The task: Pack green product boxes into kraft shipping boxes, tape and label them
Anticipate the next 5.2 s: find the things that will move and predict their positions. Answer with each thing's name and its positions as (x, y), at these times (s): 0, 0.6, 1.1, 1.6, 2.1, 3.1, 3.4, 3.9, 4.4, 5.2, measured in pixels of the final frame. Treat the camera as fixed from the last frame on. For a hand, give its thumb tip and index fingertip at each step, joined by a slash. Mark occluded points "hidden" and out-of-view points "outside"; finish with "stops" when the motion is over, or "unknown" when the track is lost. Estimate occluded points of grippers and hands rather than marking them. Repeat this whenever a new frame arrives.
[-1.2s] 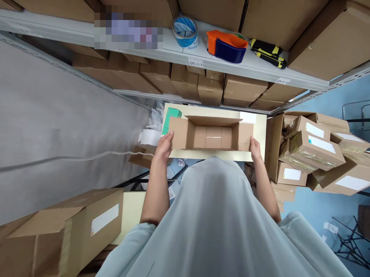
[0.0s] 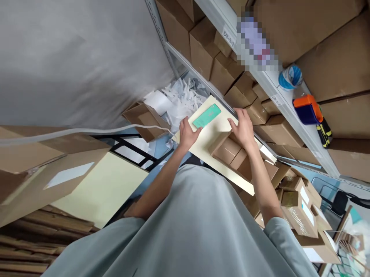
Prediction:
kraft shipping box: (238, 156) (238, 156) (246, 154) (220, 157) (147, 177) (107, 185) (109, 191) (124, 182) (130, 180) (121, 177)
clear bubble wrap piece: hidden hidden hidden hidden hidden hidden hidden (39, 169) (62, 154) (24, 251)
left hand: (202, 129)/(189, 117) (206, 134)/(196, 122) (223, 154)/(219, 143) (176, 201)/(177, 188) outside outside outside outside outside outside
right hand: (227, 119)/(230, 110) (215, 115)/(220, 106) (271, 180)/(281, 176) (255, 194)/(255, 185) (148, 251)/(165, 218) (10, 242)/(56, 206) outside outside (40, 181)/(33, 171) outside

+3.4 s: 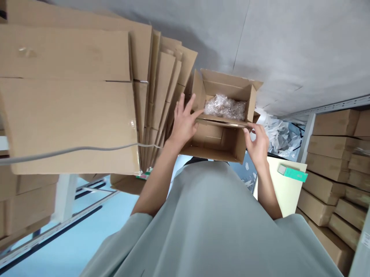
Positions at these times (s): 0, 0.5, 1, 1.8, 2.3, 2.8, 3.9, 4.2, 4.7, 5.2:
kraft shipping box: (216, 141) (217, 142) (218, 146) (218, 140) (216, 139) (215, 140) (214, 137) (210, 143) (210, 145) (241, 181)
clear bubble wrap piece: hidden (224, 107) (229, 108) (236, 156) (216, 137) (216, 137) hidden hidden (217, 144) (241, 176)
clear bubble wrap piece: hidden hidden hidden (211, 107) (211, 107) hidden (210, 138) (205, 141) (197, 135) (235, 167)
left hand: (204, 121)/(205, 113) (196, 124)/(206, 122) (193, 127)/(202, 123) (197, 122)/(203, 121) (198, 121)/(204, 120) (197, 118)/(202, 120) (197, 123)/(205, 116) (185, 130)/(190, 112) (179, 145)/(173, 130) (217, 165)/(218, 148)
right hand: (247, 129)/(245, 125) (218, 113)/(221, 98) (225, 115)/(225, 108) (230, 157)/(235, 148) (220, 134)/(224, 128) unknown

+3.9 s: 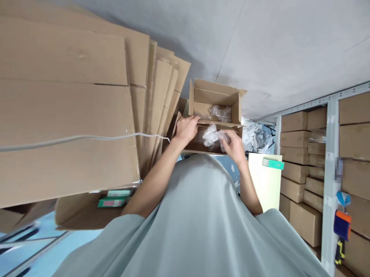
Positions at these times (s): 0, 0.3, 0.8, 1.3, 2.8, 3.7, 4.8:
kraft shipping box: (208, 139) (207, 144) (206, 146) (241, 176) (282, 208) stops
green product box: (273, 164) (273, 164) (273, 164) (273, 164) (273, 164) (288, 169) (291, 219)
clear bubble wrap piece: hidden hidden (211, 146) (236, 172) hidden hidden hidden
clear bubble wrap piece: (213, 136) (207, 140) (195, 137) (233, 162) hidden hidden hidden
left hand: (195, 125)/(201, 119) (187, 132)/(192, 115) (178, 149)/(170, 134) (217, 162)/(216, 147) (273, 170)/(275, 160) (282, 173)/(285, 166) (291, 211)/(301, 215)
right hand: (219, 138)/(217, 132) (221, 142)/(225, 130) (236, 157)/(234, 164) (264, 199)/(257, 208) (304, 185)/(303, 183) (316, 202)/(315, 197) (290, 233)/(299, 231)

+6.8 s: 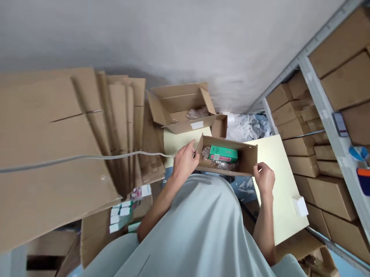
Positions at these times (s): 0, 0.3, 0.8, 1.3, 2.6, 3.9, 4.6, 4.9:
kraft shipping box: (227, 156) (193, 143) (189, 137) (189, 139) (182, 143) (184, 141) stops
green product box: (224, 154) (190, 142) (185, 132) (188, 132) (193, 136) stops
small bubble wrap wad: (198, 113) (198, 113) (198, 113) (198, 113) (183, 113) (172, 108) (174, 108) (183, 110)
left hand: (195, 153)/(196, 141) (154, 150)/(155, 137) (159, 133)/(158, 118) (157, 128)/(154, 115) (156, 132)/(146, 116) (159, 126)/(153, 125) (159, 131)/(154, 126) (160, 129)/(155, 126)
right hand: (257, 165)/(255, 170) (225, 141)/(225, 144) (213, 121)/(220, 117) (209, 108)/(206, 117) (189, 117)/(189, 112) (173, 113)/(175, 104) (178, 112)/(176, 104) (178, 116)/(180, 100)

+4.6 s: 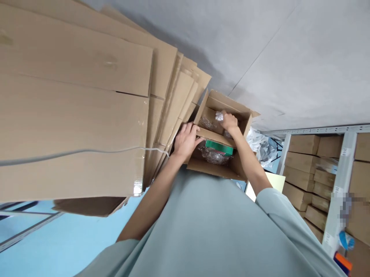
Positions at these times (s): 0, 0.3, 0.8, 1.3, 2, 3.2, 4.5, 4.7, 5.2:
kraft shipping box: (215, 158) (217, 157) (220, 158) (219, 157) (247, 202) (279, 241) (285, 236) (285, 238) (281, 232)
green product box: (219, 148) (219, 148) (219, 148) (220, 148) (244, 193) (293, 246) stops
small bubble wrap wad: (220, 116) (242, 145) (225, 158) hidden hidden hidden hidden hidden hidden
left hand: (201, 138)/(200, 132) (203, 137)/(201, 132) (204, 137)/(201, 131) (193, 151)/(188, 135) (227, 180)/(231, 170) (280, 223)/(281, 211) (280, 230)/(279, 218) (279, 230)/(279, 217) (280, 232)/(281, 215)
right hand: (221, 122)/(223, 113) (236, 149)/(243, 133) (227, 166)/(234, 152) (248, 168)/(250, 169) (266, 231)/(260, 239) (287, 264)/(287, 263) (297, 264)/(291, 258) (293, 270)/(285, 260) (279, 242)/(278, 239)

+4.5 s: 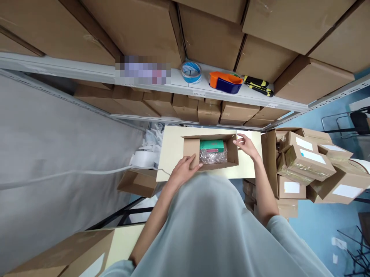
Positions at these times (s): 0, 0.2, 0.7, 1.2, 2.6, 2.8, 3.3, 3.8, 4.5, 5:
left hand: (200, 164)/(196, 155) (201, 167)/(195, 154) (203, 165)/(192, 151) (200, 148)/(179, 141) (193, 147)/(183, 142) stops
right hand: (233, 141)/(235, 136) (237, 148)/(236, 145) (221, 152)/(223, 147) (229, 155)/(232, 146) (228, 147)/(229, 148) stops

